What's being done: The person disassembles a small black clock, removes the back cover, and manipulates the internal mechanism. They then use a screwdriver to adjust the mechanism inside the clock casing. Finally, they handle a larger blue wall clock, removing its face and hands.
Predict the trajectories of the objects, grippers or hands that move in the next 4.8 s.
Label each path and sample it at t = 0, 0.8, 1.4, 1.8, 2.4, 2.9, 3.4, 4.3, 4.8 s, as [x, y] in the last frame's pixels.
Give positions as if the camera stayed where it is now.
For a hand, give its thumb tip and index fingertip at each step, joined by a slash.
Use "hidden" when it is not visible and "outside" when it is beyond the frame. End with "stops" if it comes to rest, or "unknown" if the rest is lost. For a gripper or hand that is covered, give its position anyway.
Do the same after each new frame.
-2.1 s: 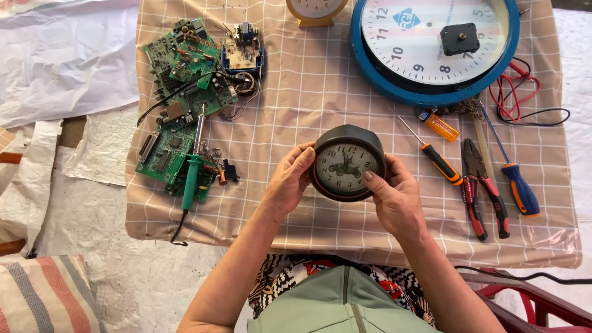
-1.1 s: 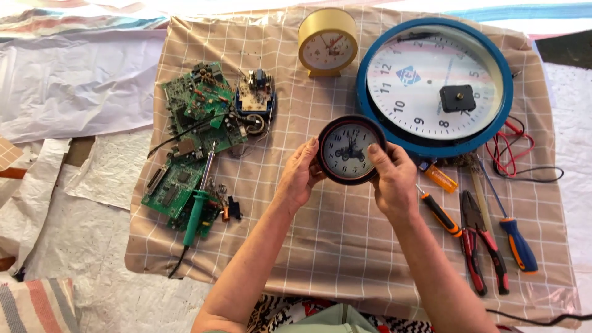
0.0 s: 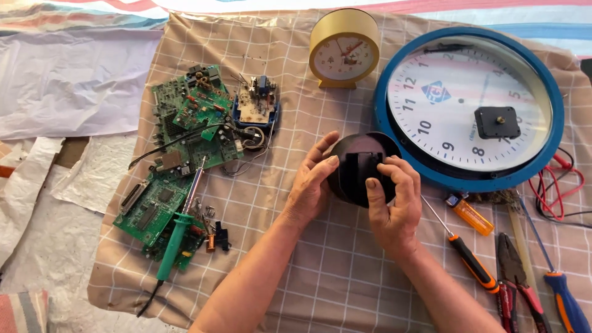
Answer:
black round clock casing: [363, 168] [359, 173] [356, 176] [359, 177] [366, 168] [363, 174] [359, 176] [352, 179] [356, 184]
small clock dial with black back plate and mechanism: [363, 168] [358, 173] [355, 177] [358, 178] [364, 167] [362, 173] [358, 176] [352, 179] [356, 185]
left hand: [336, 159]/[337, 135] [333, 162]/[333, 139] [336, 167]/[335, 143] [337, 166]/[337, 142] [334, 158]/[331, 139] [341, 157]/[338, 139] [337, 155]/[334, 141] [329, 149]/[324, 140] [332, 154]/[330, 144]
right hand: [371, 180]/[382, 166] [390, 162]/[400, 146] [371, 163]/[370, 155] [374, 162]/[375, 157] [384, 159]/[387, 150] [388, 154]/[386, 149] [385, 156]/[380, 154] [383, 155]/[372, 148] [385, 158]/[372, 168]

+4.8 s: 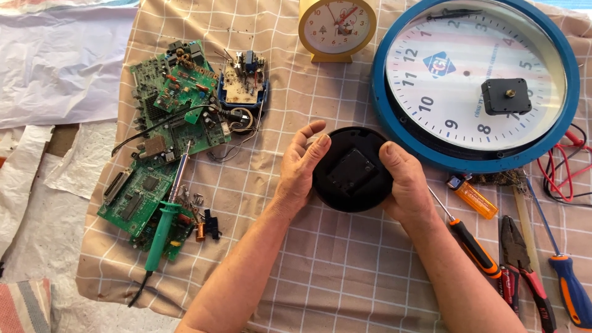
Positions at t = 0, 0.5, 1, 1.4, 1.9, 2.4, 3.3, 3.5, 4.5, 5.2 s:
black round clock casing: [352, 169] [352, 166] [355, 174] [354, 176] [354, 176] [356, 181] [359, 163] [356, 159] [359, 165] [354, 160]
small clock dial with black back plate and mechanism: [352, 170] [352, 167] [356, 174] [355, 177] [356, 178] [368, 170] [402, 249] [402, 248] [397, 237] [397, 237]
left hand: [326, 138]/[325, 127] [323, 134]/[330, 126] [333, 140]/[339, 129] [331, 141]/[337, 129] [331, 137]/[338, 130] [331, 135]/[339, 131] [336, 142]/[337, 128] [332, 137]/[332, 125] [338, 145]/[338, 122] [329, 139]/[334, 126]
right hand: [383, 141]/[370, 152] [388, 140]/[377, 128] [379, 147]/[383, 133] [377, 151]/[381, 134] [382, 146]/[384, 150] [407, 132]/[404, 141] [376, 218]/[382, 220] [376, 210]/[373, 208] [369, 162]/[372, 141] [371, 164]/[371, 147]

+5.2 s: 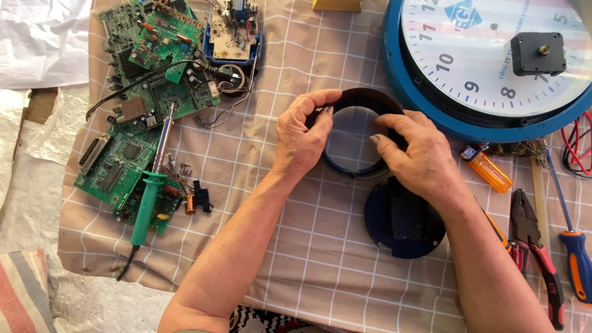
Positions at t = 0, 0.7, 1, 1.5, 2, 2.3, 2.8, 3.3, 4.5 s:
black round clock casing: [358, 133] [360, 131] [360, 131] [360, 131] [360, 131] [360, 131] [362, 135] [369, 156] [371, 156]
small clock dial with black back plate and mechanism: [405, 219] [405, 219] [401, 216] [408, 218] [485, 203] [483, 200] [476, 199] stops
left hand: [331, 108]/[337, 93] [317, 95]/[319, 84] [317, 98]/[318, 85] [318, 98]/[320, 86] [323, 101]/[323, 89] [326, 99]/[321, 86] [325, 115]/[334, 99] [334, 109]/[336, 106] [348, 128]/[351, 118]
right hand: [377, 138]/[378, 118] [390, 229]/[387, 179] [396, 249]/[395, 188] [409, 245]/[410, 193] [536, 224]/[486, 166] [540, 224]/[484, 154] [519, 223]/[481, 163] [526, 223]/[471, 156] [528, 203]/[468, 157]

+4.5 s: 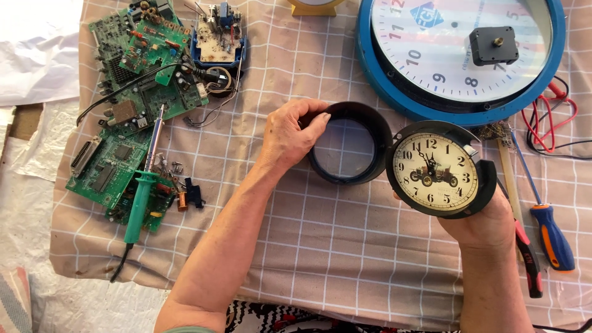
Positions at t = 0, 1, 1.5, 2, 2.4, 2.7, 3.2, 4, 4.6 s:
black round clock casing: [349, 142] [345, 146] [341, 146] [342, 159] [342, 162] [337, 170] [345, 164] [339, 148] [339, 148]
small clock dial with black back plate and mechanism: [438, 170] [422, 170] [475, 100] [452, 165] [438, 175] [450, 185] [443, 173] [361, 169] [364, 203]
left hand: [326, 118]/[328, 108] [306, 88]/[310, 91] [321, 119]/[324, 101] [309, 149]/[306, 136] [317, 146]/[313, 129] [303, 154]/[303, 138] [319, 171]/[298, 147] [340, 196]/[344, 179] [337, 205]/[341, 180]
right hand: [483, 167]/[433, 135] [460, 173]/[420, 139] [537, 110]/[492, 58] [508, 167]/[458, 142] [492, 182]/[446, 157] [500, 192]/[455, 163] [471, 189]/[437, 154] [375, 208]/[406, 164] [402, 213]/[394, 200]

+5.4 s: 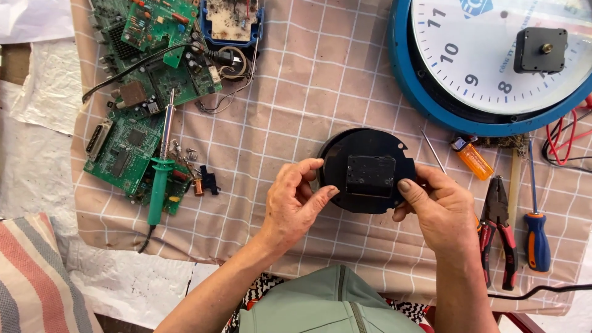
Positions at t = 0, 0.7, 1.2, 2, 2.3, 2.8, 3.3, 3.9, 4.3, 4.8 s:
black round clock casing: [352, 162] [352, 162] [371, 167] [372, 168] [370, 169] [376, 168] [369, 167] [352, 162] stops
left hand: [333, 188]/[318, 163] [361, 204]/[361, 153] [356, 198]/[361, 152] [354, 197]/[365, 151] [356, 193]/[365, 149] [357, 190]/[369, 149] [355, 189]/[362, 152] [315, 164]/[317, 144] [332, 173]/[323, 150] [329, 171]/[325, 151]
right hand: [402, 182]/[402, 169] [397, 185]/[399, 173] [393, 186]/[400, 168] [396, 181]/[398, 166] [394, 180]/[397, 166] [395, 180]/[412, 164] [370, 191]/[365, 147] [371, 198]/[368, 146] [375, 196]/[362, 147] [375, 192]/[361, 150]

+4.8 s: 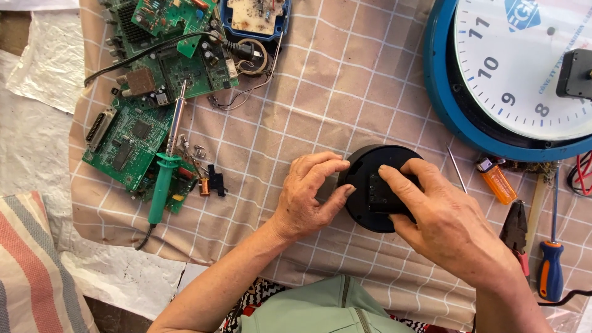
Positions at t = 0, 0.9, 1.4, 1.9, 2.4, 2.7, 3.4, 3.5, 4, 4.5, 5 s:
black round clock casing: [379, 187] [383, 189] [382, 191] [383, 191] [384, 193] [384, 194] [385, 194] [385, 193] [391, 196] [408, 199] [402, 200]
small clock dial with black back plate and mechanism: [384, 190] [384, 191] [383, 192] [386, 194] [385, 196] [385, 197] [385, 196] [385, 195] [392, 195] [407, 197] [403, 199]
left hand: [349, 187]/[346, 165] [348, 185]/[349, 166] [346, 183]/[349, 167] [346, 184]/[350, 169] [346, 182]/[354, 167] [345, 181]/[355, 167] [346, 181]/[357, 167] [346, 180]/[356, 167] [346, 181]/[354, 166] [396, 216]/[387, 184] [378, 221]/[399, 174]
right hand: [396, 213]/[386, 168] [390, 212]/[380, 168] [388, 219]/[385, 168] [392, 218]/[383, 169] [393, 220]/[385, 173] [396, 221]/[391, 175] [391, 215]/[382, 174] [390, 214]/[381, 175] [423, 206]/[429, 179] [435, 219]/[447, 196] [431, 206]/[435, 189]

